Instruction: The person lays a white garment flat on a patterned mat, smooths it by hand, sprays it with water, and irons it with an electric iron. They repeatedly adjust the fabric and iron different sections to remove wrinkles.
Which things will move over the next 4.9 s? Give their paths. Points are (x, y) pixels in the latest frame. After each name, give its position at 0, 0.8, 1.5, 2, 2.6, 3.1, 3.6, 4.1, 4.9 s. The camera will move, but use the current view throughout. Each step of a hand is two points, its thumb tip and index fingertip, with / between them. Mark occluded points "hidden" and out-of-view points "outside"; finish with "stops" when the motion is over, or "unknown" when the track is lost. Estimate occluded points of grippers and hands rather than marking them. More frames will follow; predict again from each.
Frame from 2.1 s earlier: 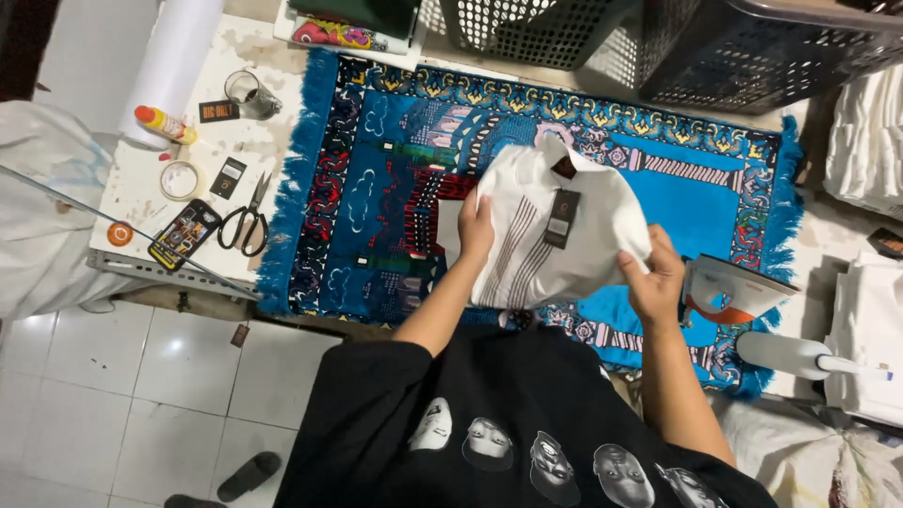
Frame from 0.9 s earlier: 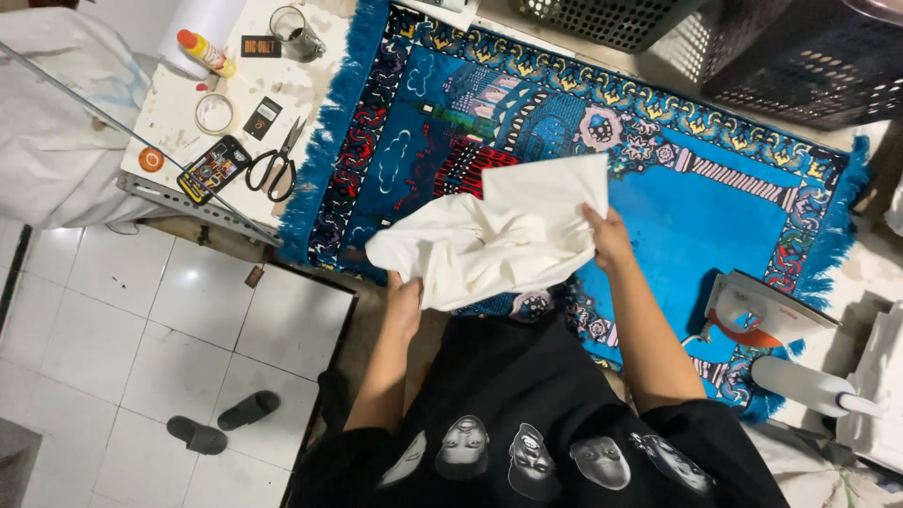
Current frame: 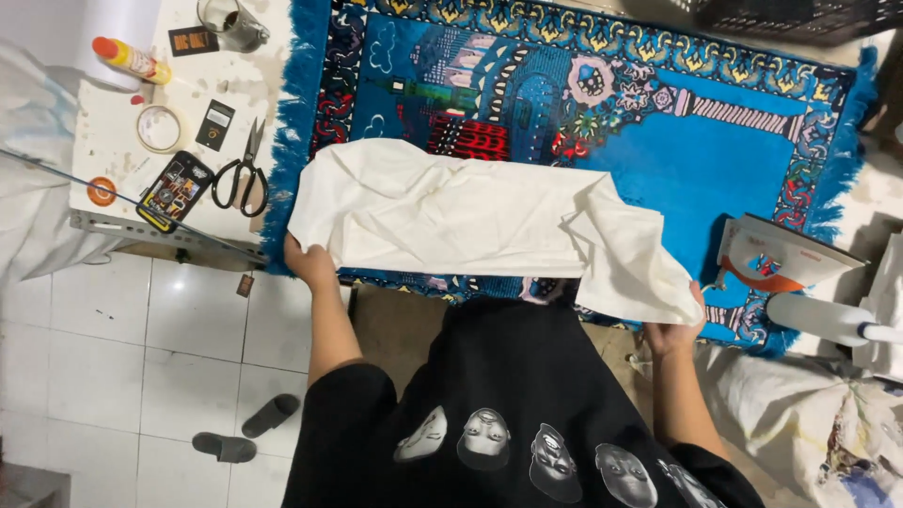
white garment: (487, 219) (503, 227) (517, 242) (517, 243) (539, 165) (525, 184) (531, 185) (580, 100) (518, 148)
left hand: (317, 248)/(292, 227) (409, 246)/(421, 228) (405, 234)/(391, 238) (411, 182)/(408, 183) (441, 100)/(435, 71) (386, 271)/(347, 285) (352, 284)/(355, 281) (284, 74)/(321, 33) (358, 230)/(334, 226)
right hand: (672, 277)/(654, 262) (625, 251)/(635, 222) (642, 261)/(646, 272) (639, 273)/(640, 293) (644, 189)/(664, 160) (630, 346)/(666, 343) (647, 341)/(642, 334) (864, 128)/(862, 91) (662, 286)/(669, 289)

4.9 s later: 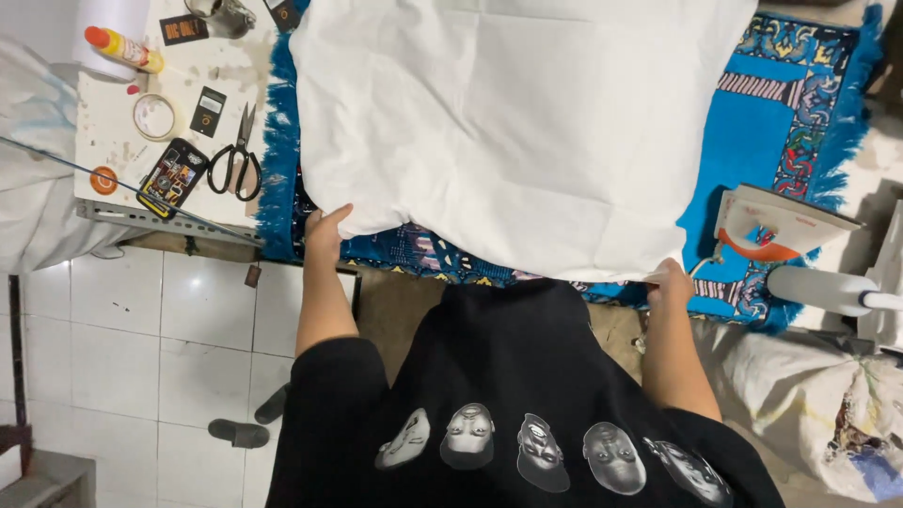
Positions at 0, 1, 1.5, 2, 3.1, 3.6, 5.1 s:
white garment: (515, 120) (509, 151) (515, 153) (510, 147) (503, 151) (500, 153) (516, 128)
left hand: (354, 207)/(332, 204) (331, 279)/(320, 265) (343, 304)/(339, 282) (305, 299)/(306, 299) (342, 236)/(322, 238) (310, 231)/(312, 235) (358, 212)/(341, 193)
right hand: (667, 260)/(675, 264) (667, 279)/(685, 267) (681, 283)/(705, 265) (682, 281)/(711, 279) (691, 280)/(702, 285) (675, 284)/(683, 303) (657, 246)/(679, 231)

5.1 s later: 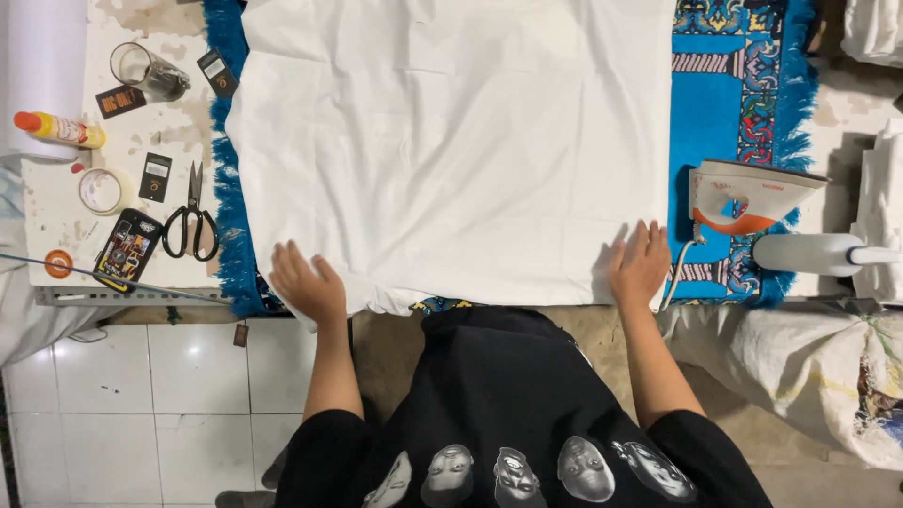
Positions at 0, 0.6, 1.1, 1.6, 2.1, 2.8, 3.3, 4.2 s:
white garment: (454, 148) (475, 147) (469, 154) (469, 166) (459, 168) (485, 171) (468, 166) (404, 183)
white spray bottle: (815, 254) (815, 254) (815, 254) (815, 254) (815, 254) (687, 347) (514, 337) (393, 328)
left hand: (310, 259)/(289, 243) (323, 161)/(291, 135) (423, 218)/(410, 189) (327, 263)/(294, 251) (325, 323)/(320, 325) (305, 345)/(311, 342) (311, 337)/(313, 338) (296, 301)/(276, 278)
right hand: (622, 241)/(639, 222) (651, 113)/(662, 90) (533, 220)/(536, 189) (603, 243)/(619, 227) (808, 245)/outside (687, 322)/(706, 307) (492, 353)/(490, 330) (371, 346)/(369, 320)

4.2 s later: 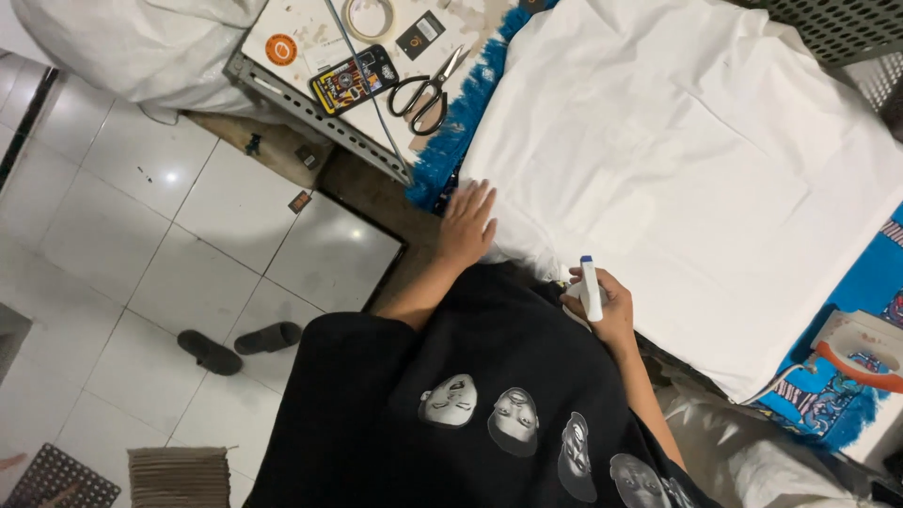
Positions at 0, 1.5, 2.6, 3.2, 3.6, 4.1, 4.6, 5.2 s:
white garment: (677, 183) (702, 215) stops
orange and white electric iron: (865, 353) (865, 353) (865, 353) (833, 359) (722, 310) (743, 291) (718, 324) (808, 265)
white spray bottle: (587, 294) (710, 406) outside stops
left hand: (493, 218)/(496, 189) (598, 297)/(624, 278) (590, 299)/(607, 271) (585, 289)/(601, 271) (586, 302)/(616, 286) (581, 300)/(607, 284) (579, 298)/(605, 283) (572, 297)/(595, 285)
right hand: (559, 298)/(573, 275) (684, 398)/(701, 389) (882, 421)/outside (838, 374)/(847, 367) (736, 320)/(735, 314) (745, 302)/(757, 300) (722, 347)/(737, 328) (819, 265)/(832, 271)

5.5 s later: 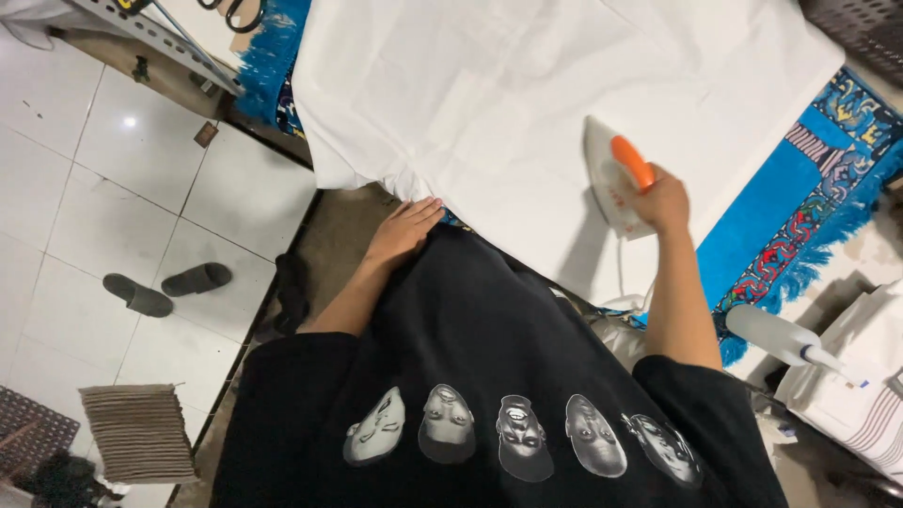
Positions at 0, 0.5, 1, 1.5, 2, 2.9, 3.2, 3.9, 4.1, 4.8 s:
white garment: (550, 113) (549, 83) (538, 72) (513, 51) (500, 23) (534, 51) (538, 63) (541, 82) stops
orange and white electric iron: (621, 174) (477, 138) (551, 102) (408, 110) (338, 84) (411, 75) (450, 104) (629, 211) (651, 240) (415, 55)
left hand: (429, 232)/(446, 209) (414, 191)/(418, 210) (390, 198)/(384, 208) (340, 170)/(309, 170) (306, 103)/(291, 105) (305, 102)/(306, 114) (301, 98)/(302, 109) (294, 92)/(281, 94) (370, 91)/(351, 51) (364, 71)/(344, 28)
right hand: (621, 189)/(637, 173) (502, 159)/(505, 139) (559, 116)/(572, 95) (433, 137)/(434, 107) (377, 109)/(374, 78) (441, 105)/(451, 78) (472, 132)/(485, 109) (632, 232)/(648, 232) (651, 259)/(662, 254) (406, 87)/(425, 84)

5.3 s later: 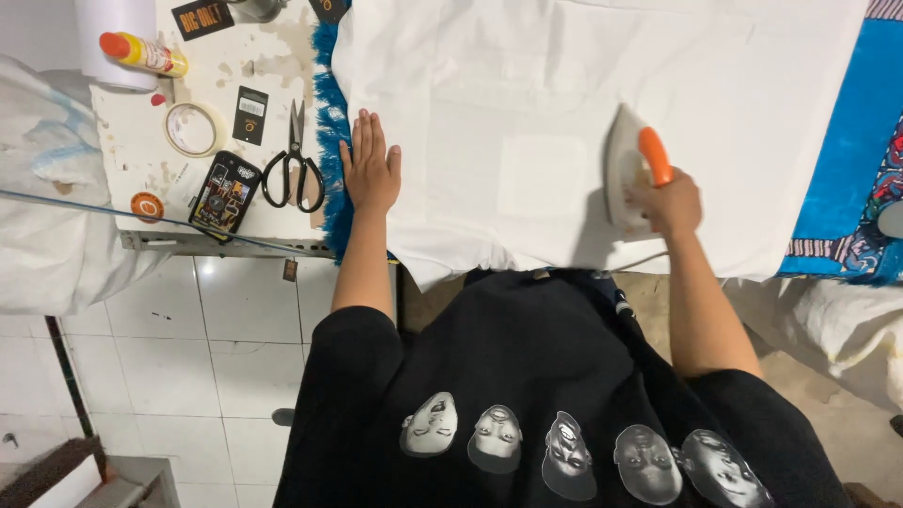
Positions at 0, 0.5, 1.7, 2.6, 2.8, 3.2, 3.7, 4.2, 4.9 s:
white garment: (586, 120) (586, 120) (576, 91) (583, 133) (587, 133) (606, 118) (599, 139) (637, 160) (580, 143)
orange and white electric iron: (635, 167) (503, 197) (373, 130) (717, 191) (793, 227) (835, 238) outside outside outside
left hand: (396, 147)/(375, 116) (371, 172)/(355, 142) (403, 237)/(395, 244) (389, 243)/(384, 248) (385, 242)/(384, 248) (432, 258)/(405, 270) (432, 290)/(430, 286) (429, 301)/(426, 301) (424, 290)/(418, 289)
right hand: (633, 195)/(650, 183) (519, 223)/(520, 203) (392, 139)/(392, 122) (724, 206)/(739, 210) (813, 220)/(824, 239) (855, 251)/(873, 254) outside (868, 247)/outside (756, 267)/(753, 277)

